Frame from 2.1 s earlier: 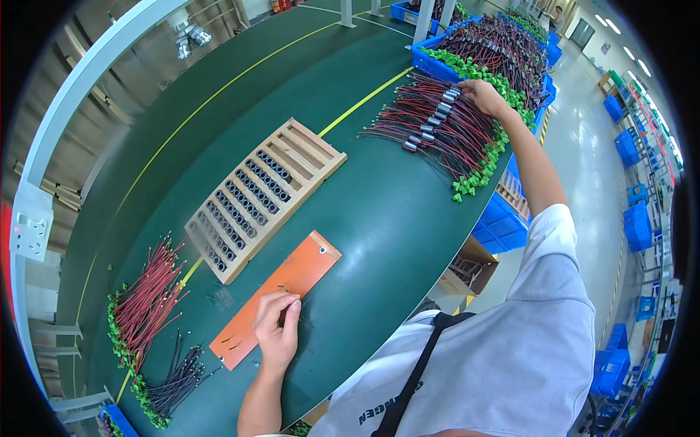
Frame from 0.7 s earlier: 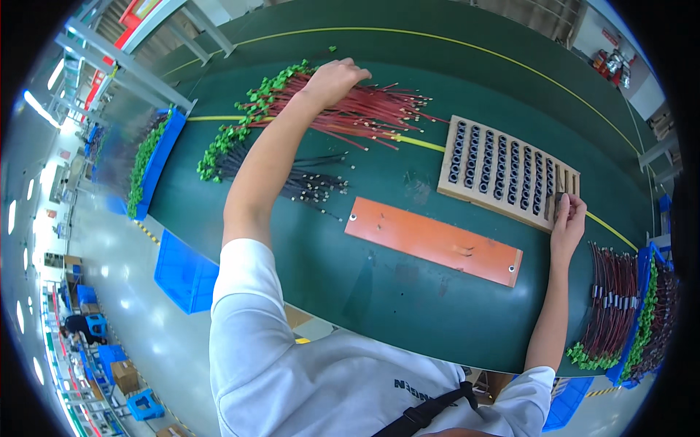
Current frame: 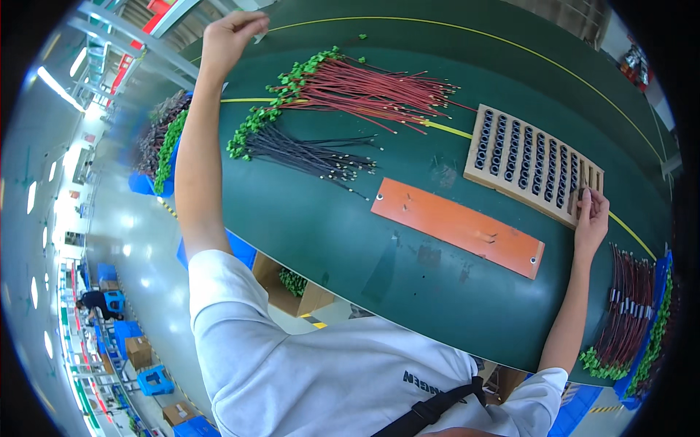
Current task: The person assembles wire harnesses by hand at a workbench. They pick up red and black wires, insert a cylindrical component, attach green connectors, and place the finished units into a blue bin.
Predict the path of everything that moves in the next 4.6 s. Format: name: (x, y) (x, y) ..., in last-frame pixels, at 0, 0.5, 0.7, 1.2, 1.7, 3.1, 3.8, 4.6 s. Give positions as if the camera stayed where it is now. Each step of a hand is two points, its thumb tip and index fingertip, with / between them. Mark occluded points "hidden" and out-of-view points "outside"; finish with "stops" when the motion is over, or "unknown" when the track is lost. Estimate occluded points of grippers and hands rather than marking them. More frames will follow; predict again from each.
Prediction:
red wire with green connector: (260, 35) (319, 153) (316, 151) (218, 83) (357, 45) (454, 235) (477, 238) (485, 238)
black wire with green connector: hidden (305, 152) (305, 150) (217, 81) (355, 44) (456, 235) (479, 237) (489, 237)
dark cylindrical ferrite core: (583, 201) (582, 196) (582, 196) (583, 194) (590, 208) hidden (528, 254) (539, 240)
left hand: (261, 22)/(264, 16) (297, 150)/(303, 143) (296, 144)/(300, 138) (224, 79)/(228, 72) (351, 62)/(359, 75) (432, 239)/(439, 225) (487, 241)/(482, 247) (487, 240)/(477, 249)
right hand: (589, 193)/(589, 189) (589, 194)/(589, 187) (589, 193)/(588, 187) (589, 192)/(589, 185) (599, 204)/(596, 192) (509, 236)/(488, 241) (514, 242)/(532, 211) (546, 237)/(549, 213)

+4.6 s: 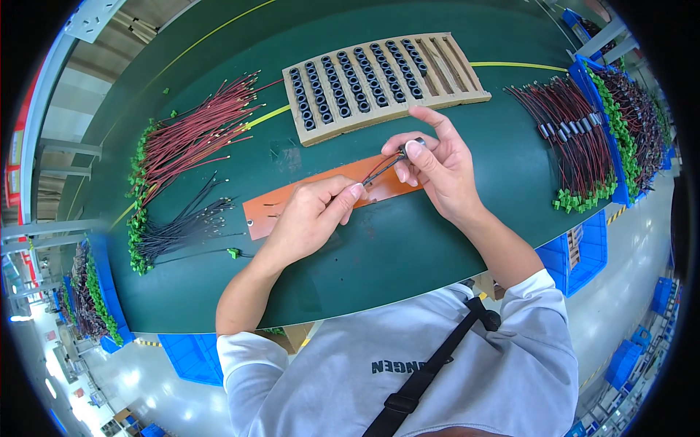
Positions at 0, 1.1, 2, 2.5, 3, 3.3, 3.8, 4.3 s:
red wire with green connector: (355, 189) (360, 194) (377, 180) (346, 178) (340, 179) (341, 180) stops
black wire with green connector: (359, 185) (361, 193) (378, 181) (344, 179) (344, 181) (342, 181) (337, 181) (337, 185)
dark cylindrical ferrite core: (412, 147) (386, 176) (355, 189) (329, 183) (320, 187) (320, 187) (321, 186) (316, 194)
left hand: (359, 188)/(362, 201) (364, 199)/(368, 197) (305, 224)/(308, 221) (268, 224)/(267, 206) (260, 212)/(260, 200) (262, 210)/(262, 198) (270, 230)/(262, 215) (274, 220)/(261, 203)
right hand: (415, 140)/(405, 113) (395, 166)/(366, 159) (351, 197)/(333, 192) (325, 185)/(315, 180) (317, 187)/(305, 185) (315, 188)/(306, 184) (315, 189)/(306, 185) (314, 198)/(305, 188)

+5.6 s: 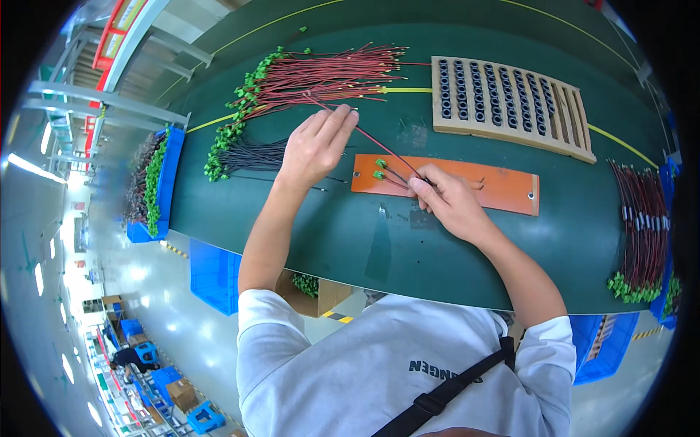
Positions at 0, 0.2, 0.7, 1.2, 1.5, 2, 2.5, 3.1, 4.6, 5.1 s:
red wire with green connector: (389, 151) (383, 151) (406, 130) (407, 128) (415, 148) (426, 155) (413, 162) (431, 182) (441, 195) (444, 186)
black wire with green connector: (390, 153) (384, 153) (406, 131) (407, 129) (408, 145) (421, 154) (418, 156) (432, 176) (444, 183) (445, 182)
dark cylindrical ferrite core: (422, 186) (420, 185) (429, 179) (429, 179) (429, 177) (427, 179) (423, 185) (430, 180) (438, 182) (437, 184)
left hand: (343, 134)/(354, 112) (324, 132)/(334, 112) (384, 179)/(383, 172) (393, 171)/(389, 164) (394, 192)/(390, 189) (411, 197)/(407, 194) (417, 189)/(413, 182) (425, 185)/(424, 178) (458, 187)/(461, 187) (439, 159)/(440, 154)
right hand: (415, 182)/(415, 188) (417, 182)/(418, 189) (427, 162)/(425, 177) (428, 159)/(427, 175) (430, 158)/(429, 175) (430, 159)/(437, 167) (428, 163)/(433, 163) (485, 168)/(485, 165) (492, 177)/(490, 184) (495, 177)/(500, 184)

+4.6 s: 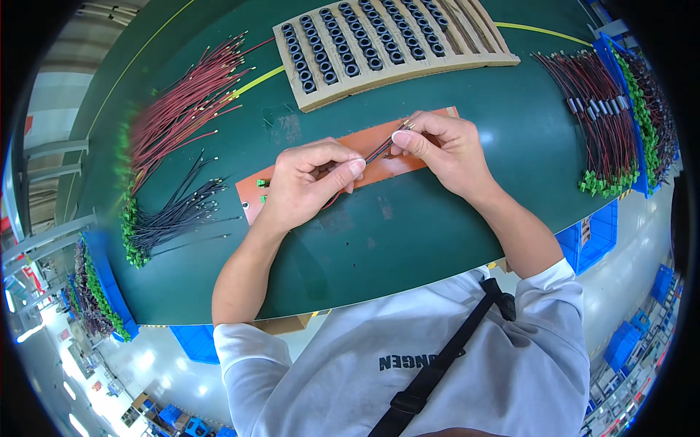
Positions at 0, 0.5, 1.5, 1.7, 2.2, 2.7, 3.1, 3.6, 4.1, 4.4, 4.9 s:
red wire with green connector: (341, 187) (341, 172) (346, 165) (346, 166) (347, 166) (349, 166) (361, 158) (369, 155) (389, 147) (387, 156) (378, 158)
black wire with green connector: (339, 172) (341, 167) (342, 161) (341, 161) (334, 155) (340, 155) (354, 149) (372, 150) (389, 145) (387, 153) (378, 155)
dark cylindrical ferrite core: (331, 173) (332, 175) (332, 168) (335, 168) (333, 170) (337, 170) (350, 160) (371, 154) (377, 154) (380, 156) (372, 157)
left hand: (357, 167)/(362, 165) (316, 151)/(316, 143) (313, 187)/(317, 171) (311, 181)/(319, 172) (320, 182)/(322, 170) (337, 175)/(328, 167) (349, 164)/(337, 138) (373, 159)/(363, 132) (388, 140)/(389, 126) (417, 140)/(415, 139) (423, 135)/(421, 140)
right hand: (394, 138)/(395, 145) (399, 134)/(409, 137) (401, 141)/(417, 144) (401, 141)/(416, 143) (400, 142)/(417, 145) (398, 144)/(411, 146) (413, 142)/(426, 142) (428, 134)/(444, 138) (441, 124)/(457, 134) (438, 128)/(453, 138) (429, 123)/(447, 131)

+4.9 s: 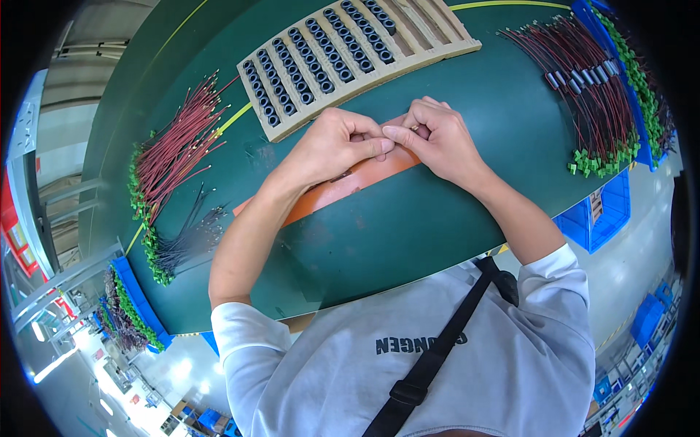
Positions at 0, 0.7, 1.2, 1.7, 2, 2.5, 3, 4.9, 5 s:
red wire with green connector: (345, 175) (339, 176) (346, 170) (347, 169) (346, 172) (363, 159) (345, 174) (328, 190) (323, 213)
black wire with green connector: (345, 173) (336, 169) (345, 165) (347, 165) (346, 169) (362, 157) (345, 170) (328, 188) (288, 193)
dark cylindrical ferrite core: (339, 175) (336, 172) (339, 172) (340, 171) (340, 174) (340, 175) (339, 175) (329, 193) (299, 199)
left hand: (385, 146)/(385, 150) (318, 187)/(317, 169) (334, 183)/(334, 166) (332, 180)/(334, 165) (333, 182)/(336, 168) (373, 148)/(375, 150) (368, 144)/(373, 143) (327, 204)/(341, 187) (304, 201)/(314, 181)
right hand: (388, 134)/(410, 137) (387, 130)/(419, 135) (385, 131)/(412, 132) (384, 128)/(411, 132) (387, 128)/(415, 135) (386, 131)/(411, 136) (386, 131)/(409, 135) (359, 126)/(340, 127) (326, 181)/(310, 131)

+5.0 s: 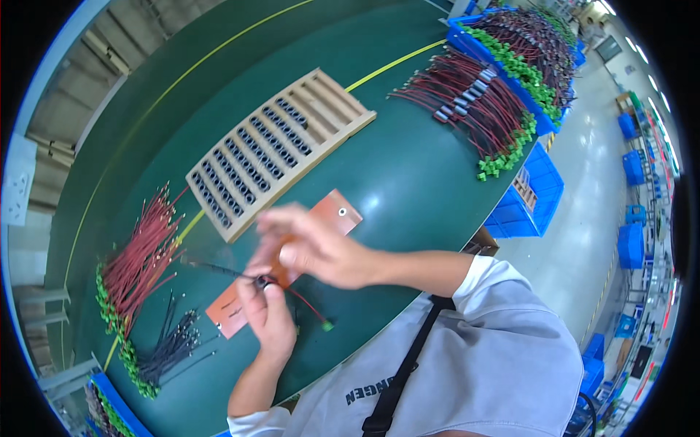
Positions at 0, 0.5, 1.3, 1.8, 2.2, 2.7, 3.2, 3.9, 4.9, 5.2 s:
red wire with green connector: (287, 290) (469, 67) hidden hidden hidden hidden hidden hidden hidden hidden
black wire with green connector: (254, 279) (467, 65) hidden hidden hidden hidden hidden hidden hidden hidden
dark cylindrical ferrite core: (264, 282) (466, 64) hidden hidden hidden hidden hidden hidden hidden hidden
left hand: (269, 282)/(273, 264) (326, 287)/(323, 272) (332, 284)/(335, 276) (335, 287)/(338, 277) (336, 286)/(338, 277) (337, 288)/(341, 279) (320, 286)/(323, 279) (181, 375)/(177, 366) (136, 262)/(136, 258) (136, 267)/(135, 261)
right hand: (283, 257)/(262, 221) (477, 78)/(472, 76) (520, 357)/(503, 344) (488, 371)/(472, 361) (512, 357)/(491, 355) (523, 295)/(499, 297) (315, 111)/(318, 100) (317, 107)/(322, 100) (313, 111)/(319, 105) (313, 107)/(318, 105)

